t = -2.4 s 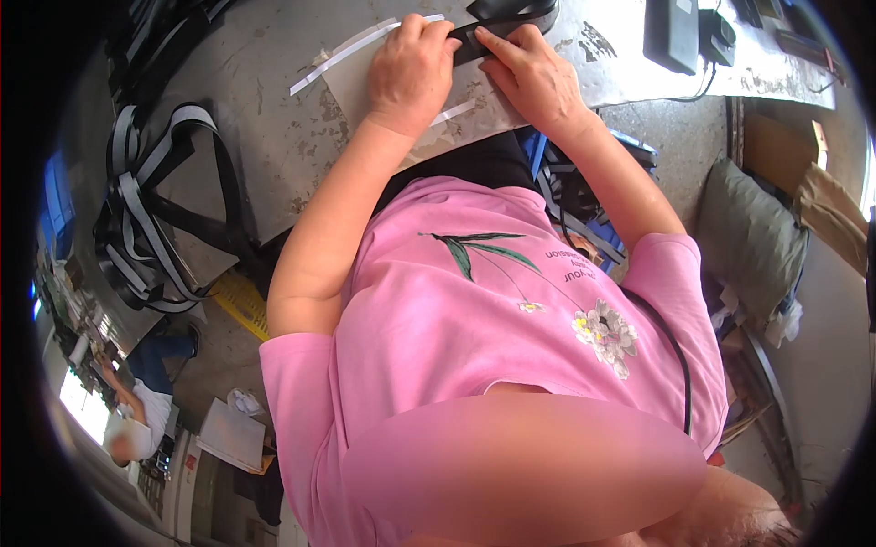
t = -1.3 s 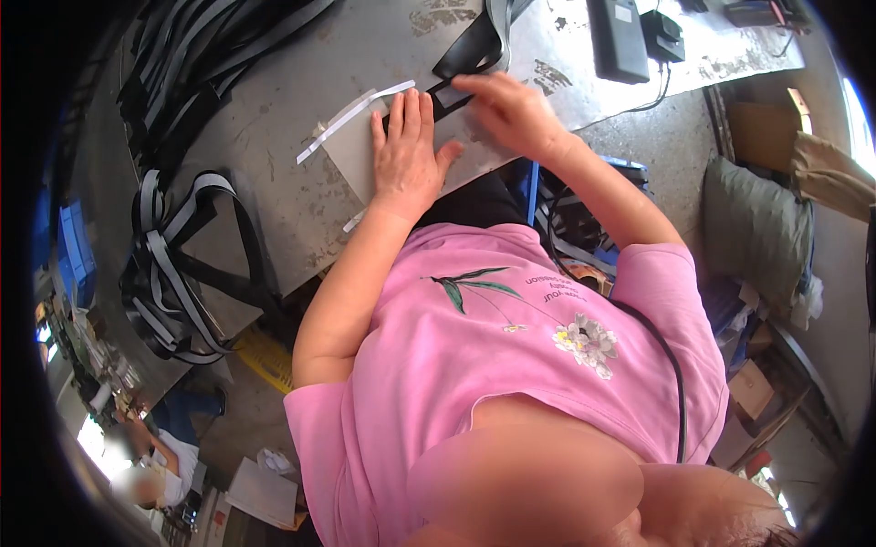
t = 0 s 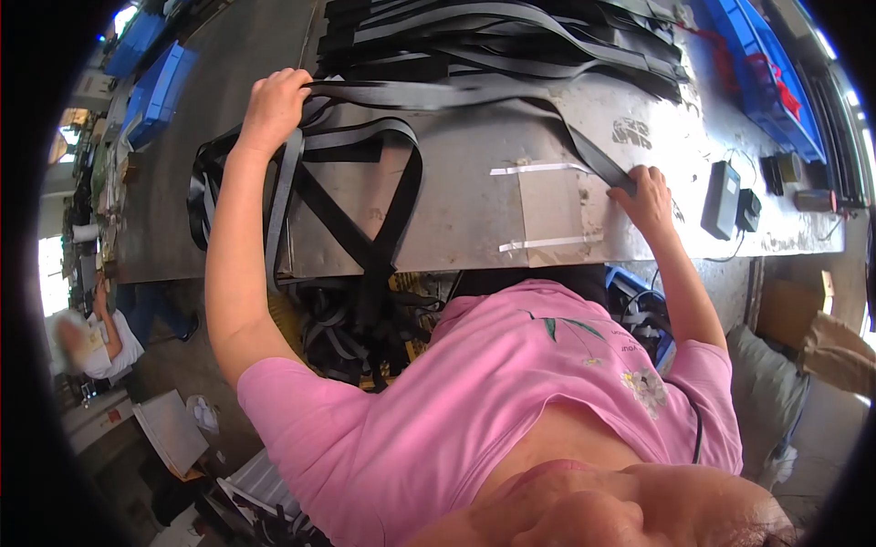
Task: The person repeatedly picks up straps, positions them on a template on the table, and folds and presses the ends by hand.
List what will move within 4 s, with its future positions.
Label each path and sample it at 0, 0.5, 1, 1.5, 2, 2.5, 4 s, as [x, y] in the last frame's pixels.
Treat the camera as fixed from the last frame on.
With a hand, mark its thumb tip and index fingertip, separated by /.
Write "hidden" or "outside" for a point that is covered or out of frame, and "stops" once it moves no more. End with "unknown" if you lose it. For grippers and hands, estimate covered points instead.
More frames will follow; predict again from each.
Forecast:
black strap with grey stripe: [465, 93] [474, 86] [501, 42] hidden hidden hidden hidden
black strap with grey stripe: [390, 127] [390, 127] [390, 127] [405, 124] [602, 135] [597, 143] [663, 176]
left hand: [309, 88]/[308, 82] [264, 43]/[268, 41] [339, 16]/outside [388, 175]/[367, 146] [355, 151]/[337, 128] [538, 202]/[535, 181] [555, 261]/[551, 217]
right hand: [616, 190]/[633, 175] [626, 177]/[630, 165] [645, 37]/[645, 17] [432, 131]/[418, 113] [666, 154]/[672, 142] [611, 193]/[595, 173] [597, 209]/[608, 202]

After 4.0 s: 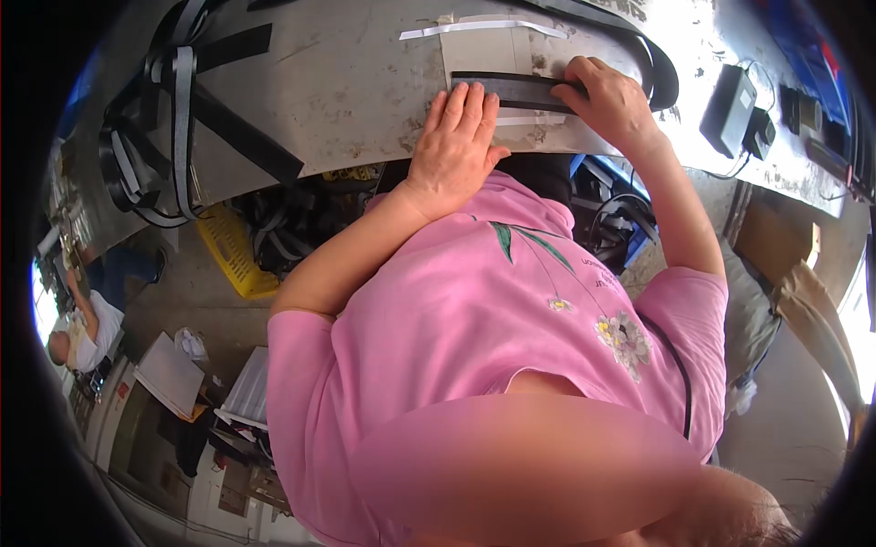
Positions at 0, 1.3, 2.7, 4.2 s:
black strap with grey stripe: [654, 62] [670, 67] [669, 39] [651, 55]
left hand: [502, 153]/[493, 99] [516, 138]/[520, 87] [563, 94]/[552, 71] [525, 110]/[515, 59]
right hand: [559, 90]/[574, 81] [563, 78]/[582, 72] [596, 70]/[604, 72] [569, 73]/[584, 41]

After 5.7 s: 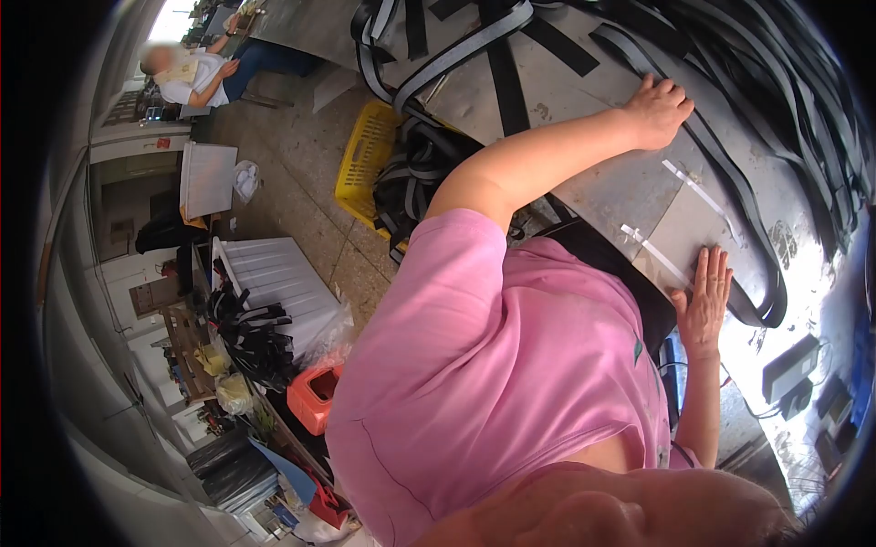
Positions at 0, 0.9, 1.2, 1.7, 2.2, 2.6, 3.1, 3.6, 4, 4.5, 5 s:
black strap with grey stripe: [764, 246] [782, 263] [800, 215] [735, 239] [736, 256] [737, 249] [732, 237] stops
left hand: [671, 120]/[688, 103] [731, 192]/[742, 181] [707, 149]/[714, 142] [662, 179]/[680, 165] [660, 219]/[691, 196] [674, 210]/[691, 193] [712, 221]/[719, 214] [714, 224]/[716, 214] [697, 222]/[717, 235] [694, 243]/[725, 251] [694, 240]/[723, 240]
right hand: [677, 292]/[704, 250] [797, 290]/[808, 272] [710, 183]/[730, 139] [744, 256]/[748, 244] [742, 267]/[752, 270] [742, 262]/[756, 257] [733, 255]/[743, 254] [728, 248]/[746, 256] [731, 253]/[745, 256] [734, 263]/[746, 256] [729, 254]/[747, 255]

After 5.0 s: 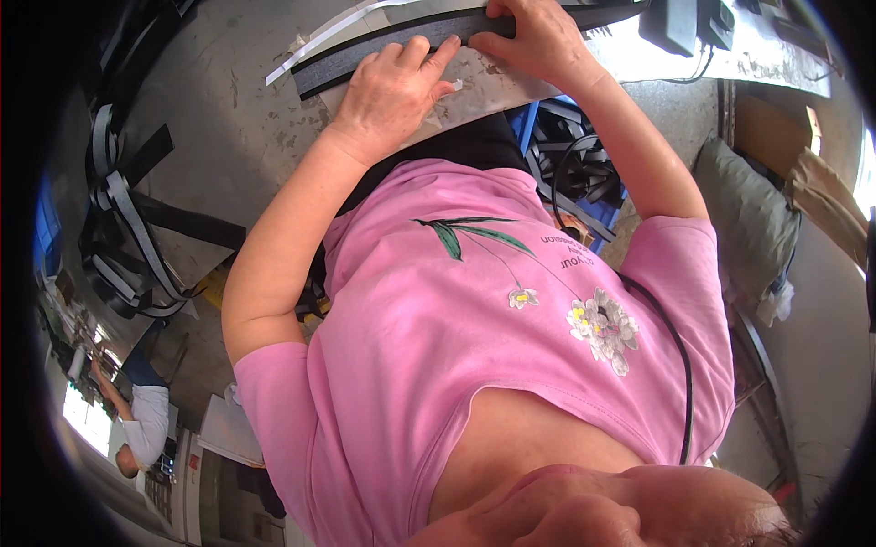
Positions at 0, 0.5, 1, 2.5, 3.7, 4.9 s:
black strap with grey stripe: [468, 25] [466, 26] [460, 28] [509, 22] [551, 7] [558, 8]
left hand: [445, 87]/[460, 44] [421, 86]/[433, 43] [435, 96]/[445, 49] [449, 132]/[416, 80] [438, 120]/[407, 70] [429, 111]/[397, 65]
right hand: [486, 38]/[501, 9] [491, 37]/[499, 8] [480, 38]/[501, 10] [537, 31]/[532, 7] [419, 44]/[437, 30] [407, 33]/[436, 35]

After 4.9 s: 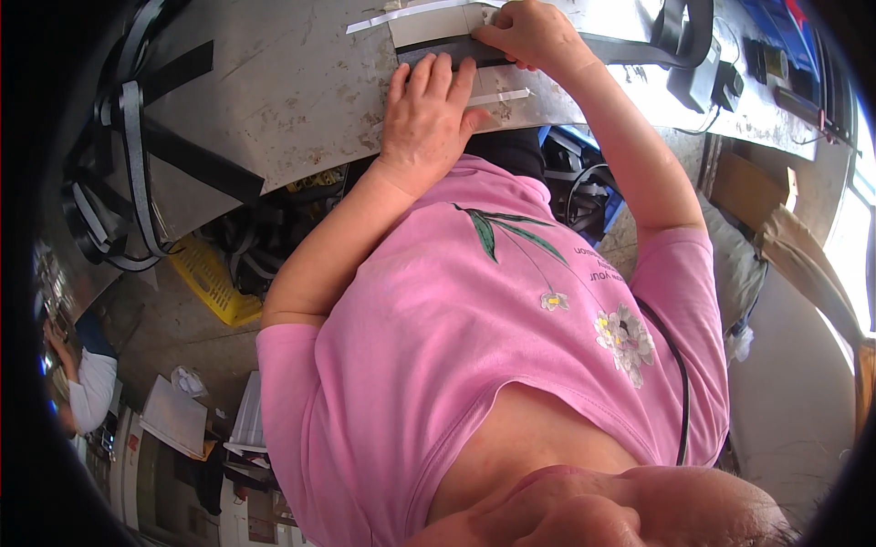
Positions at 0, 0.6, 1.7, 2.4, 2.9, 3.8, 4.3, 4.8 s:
black strap with grey stripe: [619, 51] [619, 50] [649, 54] [638, 54] [637, 51] [596, 46] stops
left hand: [481, 108]/[467, 56] [458, 56]/[436, 45] [488, 89]/[468, 36] [503, 99]/[480, 45] [502, 103]/[483, 43] [426, 94]/[428, 76] [415, 94]/[418, 75] [419, 95]/[418, 77]
right hand: [478, 32]/[497, 41] [476, 32]/[494, 42] [534, 19]/[528, 25] [546, 44]/[545, 8] [530, 40]/[537, 10] [486, 104]/[464, 68] [477, 104]/[454, 67] [478, 104]/[454, 66]

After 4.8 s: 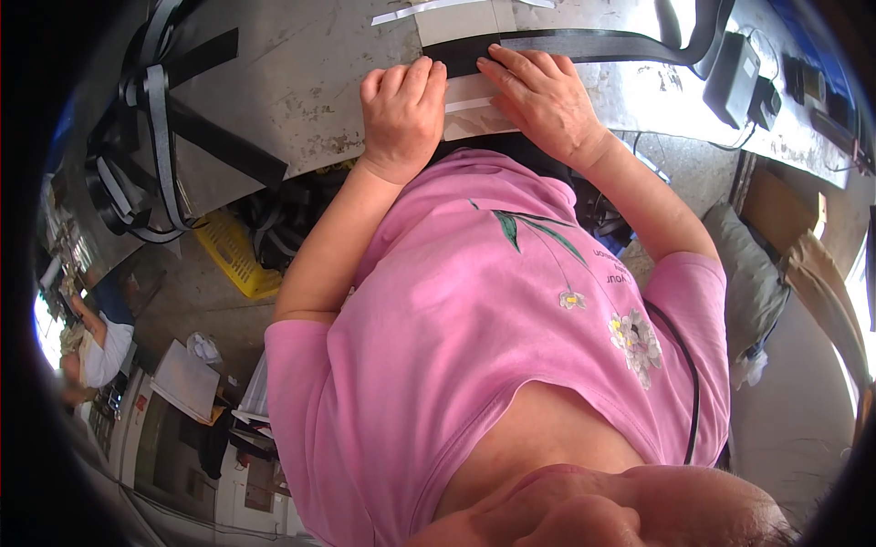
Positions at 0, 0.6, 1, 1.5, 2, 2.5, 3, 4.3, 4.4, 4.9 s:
black strap with grey stripe: [623, 45] [638, 48] [641, 46] [640, 45] [637, 45] [642, 42] [641, 42] [620, 24] [624, 23] [598, 40]
left hand: [442, 86]/[441, 68] [447, 80]/[439, 64] [479, 69]/[479, 60] [488, 59]/[482, 53] [482, 81]/[495, 62] [485, 74]/[497, 58] [489, 61]/[481, 55] [495, 66]/[488, 47] [493, 86]/[496, 48] [513, 125]/[511, 74]
right hand: [503, 98]/[479, 59] [517, 68]/[499, 43] [546, 67]/[540, 51] [521, 54]/[542, 46] [522, 49]/[542, 42] [525, 50]/[534, 38] [532, 43]/[540, 38] [521, 73]/[515, 47] [513, 81]/[508, 45] [533, 108]/[529, 69]

